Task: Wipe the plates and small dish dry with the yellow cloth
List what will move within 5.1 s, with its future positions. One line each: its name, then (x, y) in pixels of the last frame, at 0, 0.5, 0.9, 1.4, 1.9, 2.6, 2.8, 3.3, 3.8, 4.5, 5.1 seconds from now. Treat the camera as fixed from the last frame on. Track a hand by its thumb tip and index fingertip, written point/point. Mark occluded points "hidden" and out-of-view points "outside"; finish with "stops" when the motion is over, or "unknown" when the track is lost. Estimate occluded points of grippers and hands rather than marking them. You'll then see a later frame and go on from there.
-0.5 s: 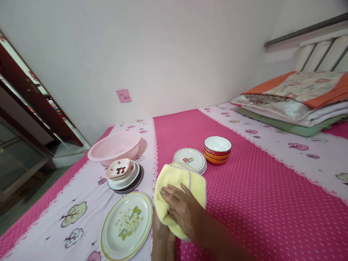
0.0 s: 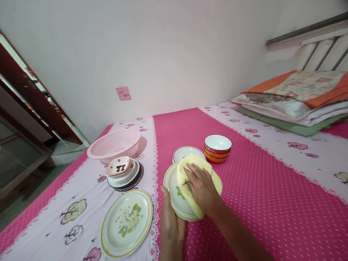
yellow cloth: (196, 178) (179, 189) (183, 182) (196, 183) (177, 187) (202, 179) (205, 184) (214, 206) (221, 172) (199, 189) (214, 201)
green-rimmed plate with leaf pattern: (185, 191) (168, 185) (185, 192) (185, 191) (163, 187) (194, 196) (190, 192) (169, 185) (175, 190) (200, 209) (193, 204)
left hand: (167, 186)/(177, 176) (149, 189)/(164, 179) (165, 190)/(169, 178) (166, 186)/(176, 175) (142, 192)/(154, 178) (178, 186)/(185, 180) (174, 186)/(180, 177) (151, 188)/(154, 178) (159, 185)/(163, 177) (194, 197)/(193, 188) (181, 193)/(176, 188)
right hand: (191, 180)/(183, 169) (175, 205)/(171, 206) (172, 197)/(163, 189) (191, 177)/(186, 167) (170, 212)/(162, 195) (188, 181)/(182, 169) (195, 175)/(193, 162) (206, 192)/(198, 187) (236, 163)/(234, 157) (194, 191)/(190, 167) (202, 182)/(198, 176)

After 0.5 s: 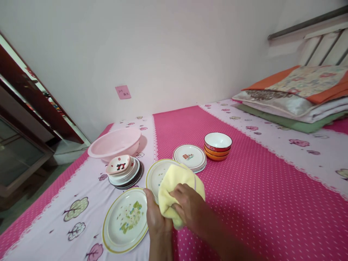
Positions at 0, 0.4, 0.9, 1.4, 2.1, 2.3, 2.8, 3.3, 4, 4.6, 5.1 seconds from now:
yellow cloth: (179, 187) (182, 180) (196, 180) (177, 185) (202, 177) (204, 182) (214, 203) (221, 170) (198, 186) (214, 199) (184, 194)
green-rimmed plate with leaf pattern: (168, 183) (185, 190) (185, 189) (163, 185) (194, 193) (190, 190) (169, 183) (175, 188) (200, 206) (193, 201) (169, 181)
left hand: (150, 187)/(164, 177) (165, 188)/(169, 176) (166, 184)/(176, 173) (143, 190)/(154, 177) (178, 184)/(185, 178) (174, 184)/(180, 175) (151, 186)/(154, 176) (159, 183)/(163, 175) (193, 195)/(192, 185) (181, 191)/(176, 186) (161, 185)/(163, 177)
right hand: (175, 203)/(171, 204) (172, 194)/(163, 187) (191, 175)/(186, 165) (170, 209)/(162, 193) (188, 179)/(182, 167) (195, 173)/(193, 160) (206, 190)/(198, 184) (236, 160)/(234, 155) (193, 188)/(190, 165) (201, 180)/(198, 174) (186, 177)/(180, 174)

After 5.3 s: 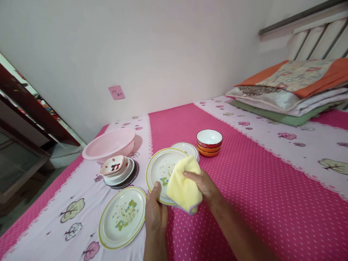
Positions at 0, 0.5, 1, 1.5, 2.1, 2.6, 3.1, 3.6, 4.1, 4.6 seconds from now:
yellow cloth: (184, 186) (196, 192) (177, 190) (174, 185) (179, 179) (177, 179) (180, 179) (189, 176) (183, 180) (177, 186)
green-rimmed plate with leaf pattern: (169, 176) (178, 196) (160, 177) (166, 186) (157, 176) (161, 175) (177, 182) (187, 184) (167, 176) (167, 178)
left hand: (158, 181)/(158, 178) (166, 184)/(165, 181) (149, 181)/(149, 176) (152, 184)/(152, 174) (148, 186)/(146, 174) (158, 193)/(153, 171) (167, 195)/(164, 176) (180, 199)/(176, 179) (161, 189)/(160, 172) (147, 181)/(163, 168)
right hand: (183, 172)/(181, 169) (188, 183)/(184, 177) (174, 185)/(171, 178) (173, 191)/(164, 179) (189, 172)/(184, 173) (179, 176)/(172, 167) (168, 190)/(158, 180) (179, 174)/(173, 167) (174, 177)/(178, 160) (160, 199)/(150, 193)

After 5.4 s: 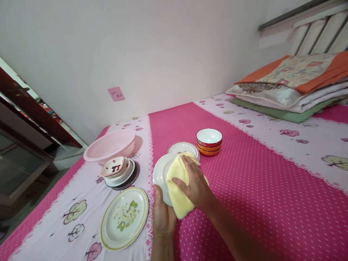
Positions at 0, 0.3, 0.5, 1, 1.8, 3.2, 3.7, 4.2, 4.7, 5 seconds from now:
yellow cloth: (182, 184) (168, 189) (172, 189) (187, 180) (171, 190) (194, 185) (170, 189) (180, 175) (183, 190) (172, 221)
green-rimmed plate with leaf pattern: (175, 179) (162, 179) (168, 179) (188, 187) (157, 179) (162, 182) (165, 184) (181, 193) (161, 184) (152, 182)
left hand: (158, 183)/(169, 171) (143, 185)/(166, 170) (147, 186)/(165, 172) (169, 182)/(180, 173) (136, 190)/(148, 175) (149, 186)/(149, 180) (153, 183)/(159, 177) (166, 182)/(169, 176) (146, 185)/(150, 176) (136, 187)/(145, 179)
right hand: (174, 177)/(181, 157) (164, 199)/(164, 174) (164, 202)/(158, 180) (182, 169)/(182, 155) (173, 179)/(175, 172) (191, 185)/(185, 172) (170, 196)/(163, 175) (177, 182)/(166, 168) (178, 191)/(174, 185) (166, 215)/(160, 209)

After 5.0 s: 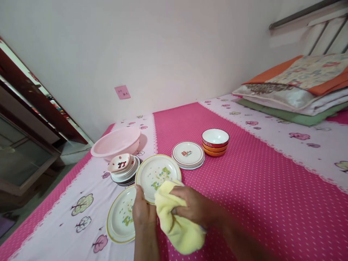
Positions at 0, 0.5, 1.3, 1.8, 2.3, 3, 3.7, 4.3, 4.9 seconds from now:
yellow cloth: (177, 217) (194, 197) (214, 189) (234, 175) (232, 175) (231, 176) (217, 186) (205, 193) (206, 202)
green-rimmed plate with leaf pattern: (158, 179) (164, 182) (181, 169) (184, 153) (183, 151) (184, 153) (188, 153) stops
left hand: (141, 183)/(150, 176) (144, 183)/(148, 176) (169, 172)/(166, 173) (172, 152)/(172, 153) (174, 150)/(171, 150) (173, 151)/(169, 152) (156, 238)/(154, 237) (124, 224)/(115, 233) (124, 225)/(118, 229)
right hand: (172, 212)/(165, 205) (185, 173)/(181, 173) (201, 165)/(199, 166) (228, 151)/(224, 155) (226, 152)/(222, 156) (223, 152)/(220, 156) (204, 171)/(204, 166) (199, 180)/(200, 176) (208, 176)/(205, 171)

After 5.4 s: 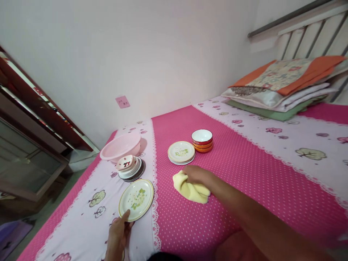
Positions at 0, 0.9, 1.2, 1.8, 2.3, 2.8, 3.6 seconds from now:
yellow cloth: (190, 188) (187, 224) (182, 242) (192, 212) (193, 206) (189, 205) (190, 200)
left hand: (132, 210)/(130, 210) (149, 214)/(150, 211) (118, 240)/(132, 228) (157, 184)/(153, 196) (170, 209)/(161, 220) (162, 207)/(158, 211) (156, 194)/(157, 197)
right hand: (190, 183)/(187, 181) (212, 196)/(210, 195) (226, 217)/(234, 205) (212, 174)/(214, 169) (220, 192)/(229, 198) (221, 210)/(226, 213) (218, 184)/(220, 186)

